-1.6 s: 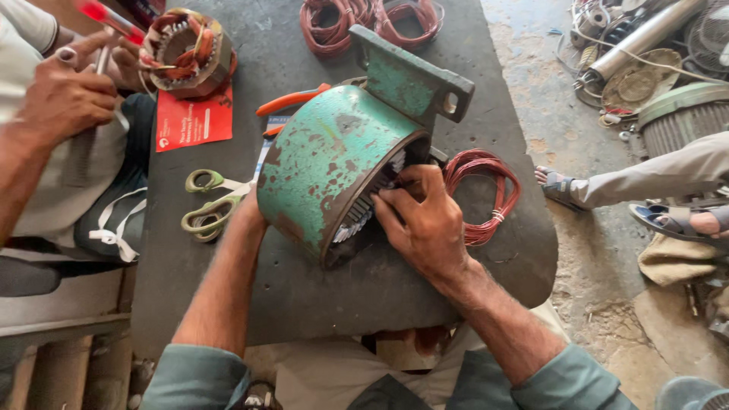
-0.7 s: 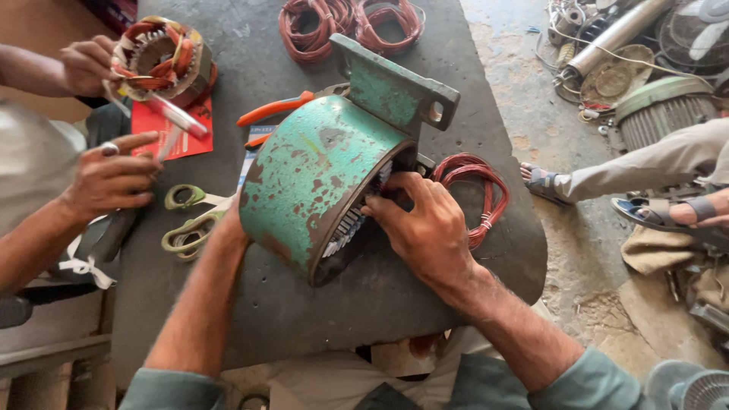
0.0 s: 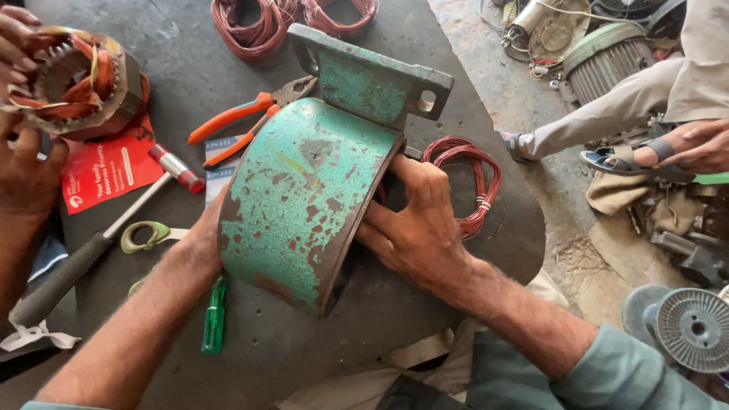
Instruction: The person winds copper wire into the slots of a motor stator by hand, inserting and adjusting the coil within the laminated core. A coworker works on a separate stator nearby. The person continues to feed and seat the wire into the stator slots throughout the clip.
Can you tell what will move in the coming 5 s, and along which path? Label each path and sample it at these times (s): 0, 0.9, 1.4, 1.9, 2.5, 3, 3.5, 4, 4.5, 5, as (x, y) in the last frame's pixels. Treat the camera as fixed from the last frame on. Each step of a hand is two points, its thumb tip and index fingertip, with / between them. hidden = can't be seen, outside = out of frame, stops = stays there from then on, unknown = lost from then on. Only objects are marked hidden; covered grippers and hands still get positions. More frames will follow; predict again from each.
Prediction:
copper wire coil: (382, 191) (387, 198) (382, 198) (373, 201) (377, 198) (383, 195) (379, 207) (374, 204) stops
left hand: (268, 192)/(278, 178) (295, 166)/(306, 151) (314, 174)/(324, 159) (270, 172)/(286, 165) (285, 180)/(298, 174) (281, 187)/(293, 181) (282, 168)/(293, 160) (270, 187)/(279, 179) (263, 176)/(272, 167) (268, 175)/(277, 165)
right hand: (358, 230)/(357, 202) (375, 227)/(376, 212) (375, 229)/(379, 211) (368, 231)/(367, 217) (377, 236)/(379, 221) (376, 232)/(379, 221) (377, 238)/(373, 226) (383, 239)/(367, 226) (378, 246)/(365, 227) (381, 244)/(358, 232)

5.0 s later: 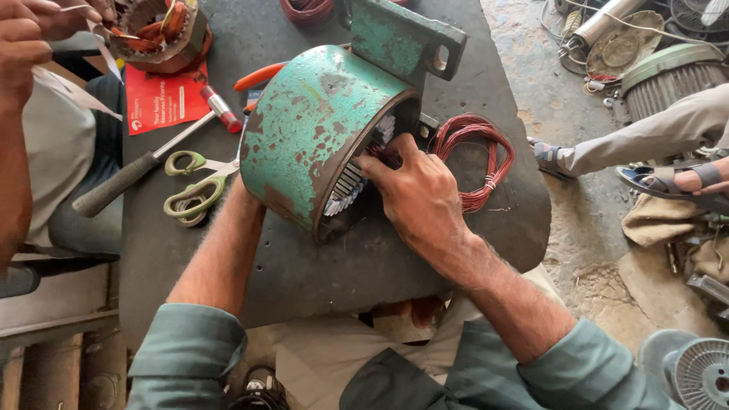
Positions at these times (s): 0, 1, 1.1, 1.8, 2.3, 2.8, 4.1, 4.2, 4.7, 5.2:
copper wire coil: (379, 153) (392, 144) (394, 148) (394, 159) (381, 148) (380, 150) (392, 151) (392, 149) (389, 148) (383, 151)
left hand: (292, 113)/(302, 109) (302, 106)/(310, 100) (303, 102)/(312, 95) (307, 135)/(316, 128) (293, 117)/(302, 109) (289, 115)/(297, 106) (292, 124)/(298, 113) (292, 125)/(298, 114) (292, 127)/(299, 117) (285, 125)/(292, 112)
right hand: (380, 178)/(360, 161) (386, 171)/(385, 158) (388, 177)/(384, 160) (393, 189)/(380, 165) (381, 181)/(369, 154) (378, 177)/(371, 157) (389, 177)/(380, 158) (386, 176)/(382, 158) (385, 163)/(376, 144) (395, 185)/(367, 153)

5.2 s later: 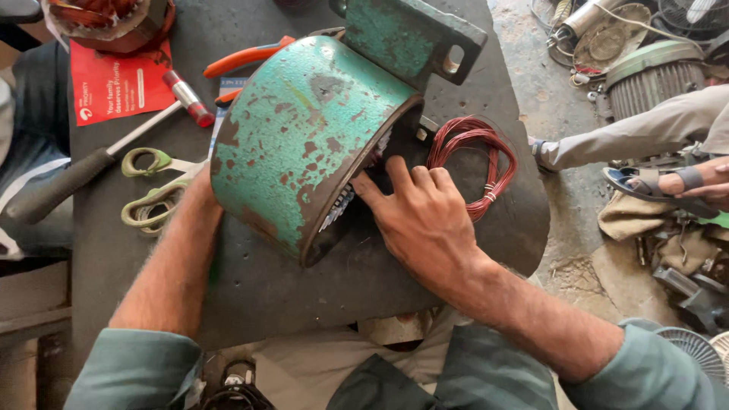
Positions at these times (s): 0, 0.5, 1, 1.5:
left hand: (265, 123)/(273, 107) (272, 103)/(280, 86) (272, 98)/(283, 80) (278, 93)/(294, 64)
right hand: (387, 203)/(357, 167) (383, 205)/(353, 165) (357, 193)/(371, 171) (358, 175)/(376, 153)

